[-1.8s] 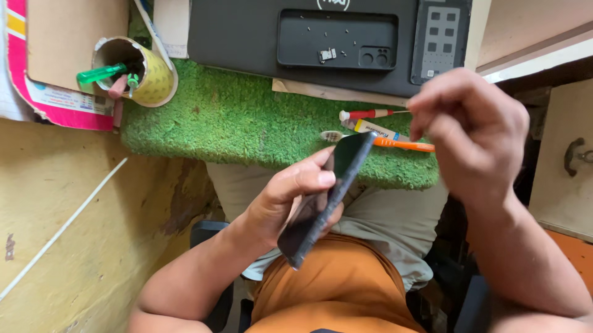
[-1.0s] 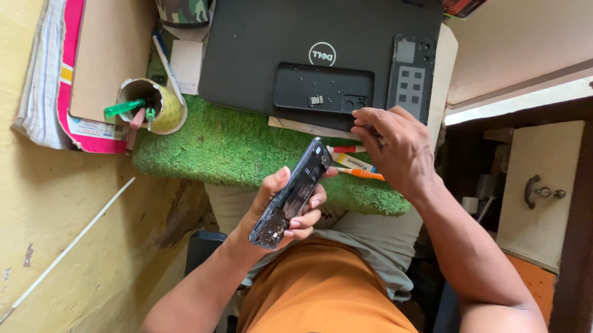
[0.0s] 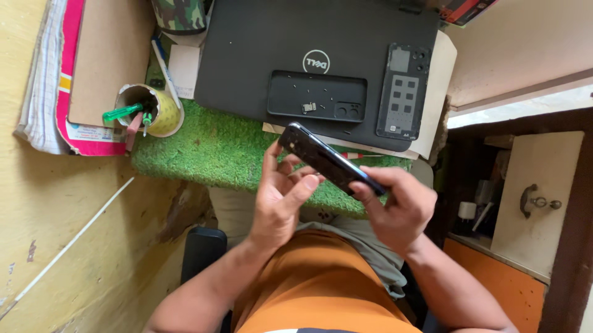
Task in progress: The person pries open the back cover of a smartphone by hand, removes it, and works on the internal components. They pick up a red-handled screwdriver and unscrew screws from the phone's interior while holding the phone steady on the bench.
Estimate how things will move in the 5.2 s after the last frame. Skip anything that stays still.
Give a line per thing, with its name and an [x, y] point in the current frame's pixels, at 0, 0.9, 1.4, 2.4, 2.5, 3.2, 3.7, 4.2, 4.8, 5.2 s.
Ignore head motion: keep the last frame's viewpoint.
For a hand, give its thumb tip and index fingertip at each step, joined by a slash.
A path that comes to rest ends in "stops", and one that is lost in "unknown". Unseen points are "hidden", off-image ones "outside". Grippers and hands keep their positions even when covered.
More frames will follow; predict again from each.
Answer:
black smartphone: [332, 164] [305, 201] [327, 172] [319, 171] [318, 169] [325, 164] [327, 167] [325, 162] [319, 157] [322, 161]
left hand: [308, 188]/[293, 141] [304, 209]/[290, 154] [305, 186]/[311, 150] [313, 192]/[304, 160] [312, 192]/[303, 160] [313, 187]/[305, 157] [313, 189]/[305, 161] [311, 184]/[303, 157] [322, 186]/[311, 158] [319, 184]/[311, 168]
right hand: [353, 185]/[363, 169] [321, 221]/[334, 179] [348, 190]/[361, 156] [322, 200]/[328, 167] [322, 198]/[328, 164] [323, 193]/[336, 162] [326, 197]/[337, 166] [326, 192]/[335, 158] [331, 191]/[338, 152] [329, 194]/[339, 154]

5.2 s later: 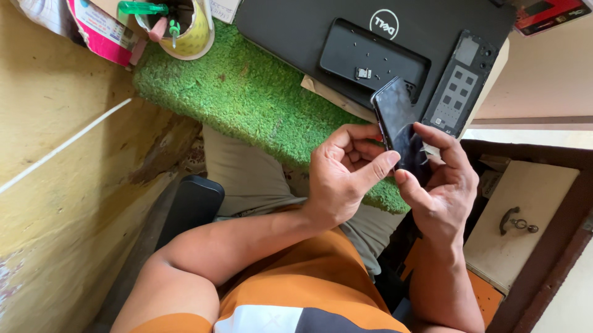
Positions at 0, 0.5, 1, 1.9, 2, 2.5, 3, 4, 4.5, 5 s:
black smartphone: [400, 131] [412, 130] [400, 128] [373, 129] [377, 131] [365, 154] [347, 196] [361, 285] [361, 281] [361, 279]
left hand: [391, 156]/[382, 135] [387, 151]/[387, 144] [375, 148]/[370, 142] [358, 149]/[346, 142] [362, 147]/[350, 140] [363, 151]/[357, 142] [354, 191]/[351, 182] [365, 279]/[358, 267] stops
right hand: [398, 171]/[420, 129] [400, 168]/[431, 129] [390, 169]/[425, 123] [415, 109]/[419, 102] [415, 109]/[418, 104] [411, 108]/[419, 103] [404, 176]/[410, 166] [390, 274]/[408, 263] [387, 272]/[405, 258] [387, 274]/[405, 257]

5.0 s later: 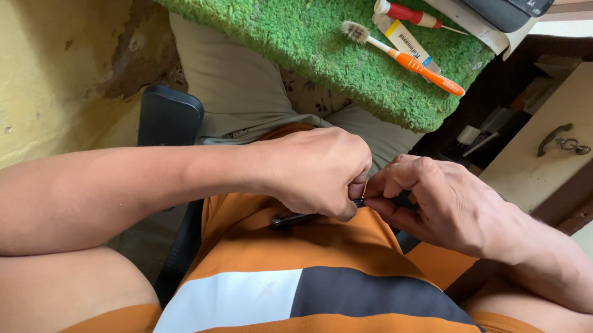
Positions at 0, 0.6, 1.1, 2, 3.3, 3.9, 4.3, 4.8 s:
black smartphone: [338, 209] [339, 209] [339, 208] [364, 173] outside outside outside outside
left hand: [339, 210]/[335, 195] [341, 207]/[341, 196] [342, 208]/[342, 197] [359, 175]/[354, 163] outside [440, 33]/outside [427, 76]/outside [415, 78]/outside
right hand: [372, 203]/[396, 185] [375, 206]/[393, 177] [377, 207]/[393, 174] [449, 98]/[470, 92] [475, 79]/outside [495, 50]/outside [496, 39]/outside [491, 30]/outside

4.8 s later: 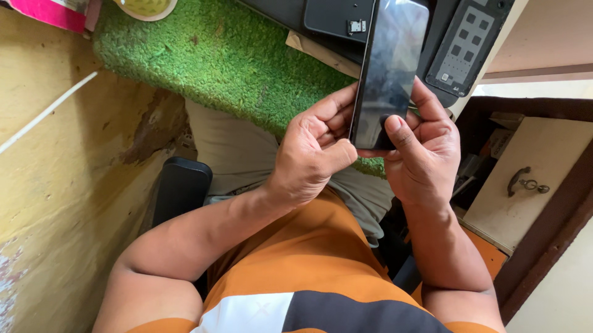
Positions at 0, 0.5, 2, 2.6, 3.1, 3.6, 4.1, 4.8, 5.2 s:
black smartphone: [390, 74] [381, 70] [394, 137] [388, 138] [395, 141] [402, 114] [400, 89] [404, 76] [424, 80]
left hand: [354, 148]/[370, 82] [358, 143]/[356, 82] [398, 173]/[401, 89] [395, 175]/[405, 94] [395, 181]/[428, 99] [392, 154]/[426, 76] [394, 134]/[405, 65] [395, 122]/[391, 42] [424, 125]/[407, 50]
right hand: [394, 120]/[404, 74] [381, 115]/[390, 77] [441, 144]/[429, 109] [437, 134]/[421, 122] [445, 133]/[434, 110] [437, 143]/[445, 75] [431, 107]/[442, 61] [394, 150]/[396, 142] [388, 155]/[393, 151]

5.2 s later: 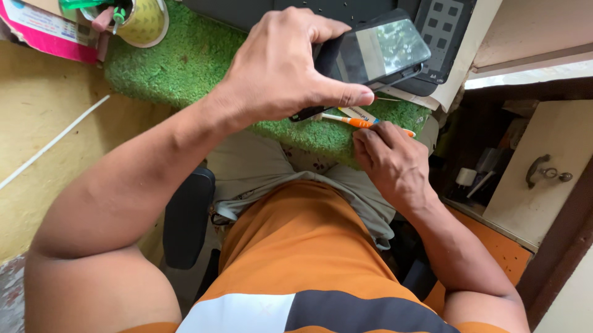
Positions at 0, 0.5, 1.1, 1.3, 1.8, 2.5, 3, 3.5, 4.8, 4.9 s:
black smartphone: [361, 59] [371, 52] [379, 57] [375, 60] [376, 74] [379, 93] [381, 100] [383, 109] [376, 99] [377, 103]
left hand: [365, 101]/[345, 34] [376, 85]/[351, 36] [387, 95]/[362, 54] [386, 95]/[350, 60] [386, 106]/[344, 70] [391, 128]/[327, 91] [394, 134]/[323, 100] [398, 150]/[337, 103] [399, 122]/[331, 99] [399, 119]/[334, 108]
right hand: [357, 140]/[359, 135] [362, 143]/[364, 139] [381, 107]/[388, 108] [371, 101]/[379, 99] [358, 119]/[360, 111] [356, 143]/[356, 130] [353, 145]/[362, 138] [354, 148]/[358, 135] [359, 137]/[353, 138] [361, 139]/[355, 138]

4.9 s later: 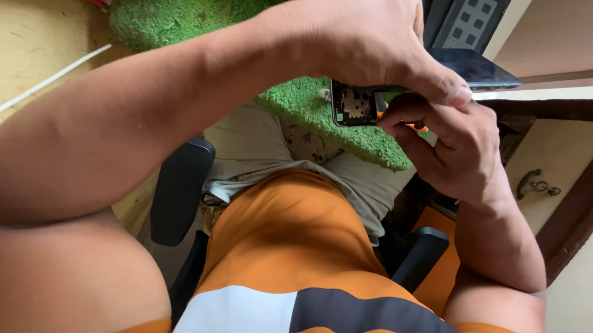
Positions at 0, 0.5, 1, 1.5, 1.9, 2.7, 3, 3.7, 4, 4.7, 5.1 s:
black smartphone: [428, 81] [429, 82] [433, 80] [432, 80] [455, 69] [473, 95] [466, 112] [462, 122] [470, 115] [461, 87] [430, 80]
left hand: [458, 98]/[380, 82] [457, 97]/[398, 93] [462, 100]/[381, 86] [465, 100]/[384, 78] [467, 115]/[404, 50] [474, 165]/[467, 51] [477, 151]/[467, 73] [481, 132]/[450, 95] [466, 103]/[458, 95] [401, 84]/[396, 85] [378, 77]/[371, 81]
right hand: [398, 121]/[393, 119] [388, 128]/[392, 120] [396, 127]/[395, 122] [401, 127]/[396, 120] [405, 127]/[404, 118] [442, 146]/[431, 162] [460, 166]/[448, 171] [423, 152]/[439, 152] [430, 148]/[429, 134] [423, 102]/[420, 102] [384, 109]/[394, 90]

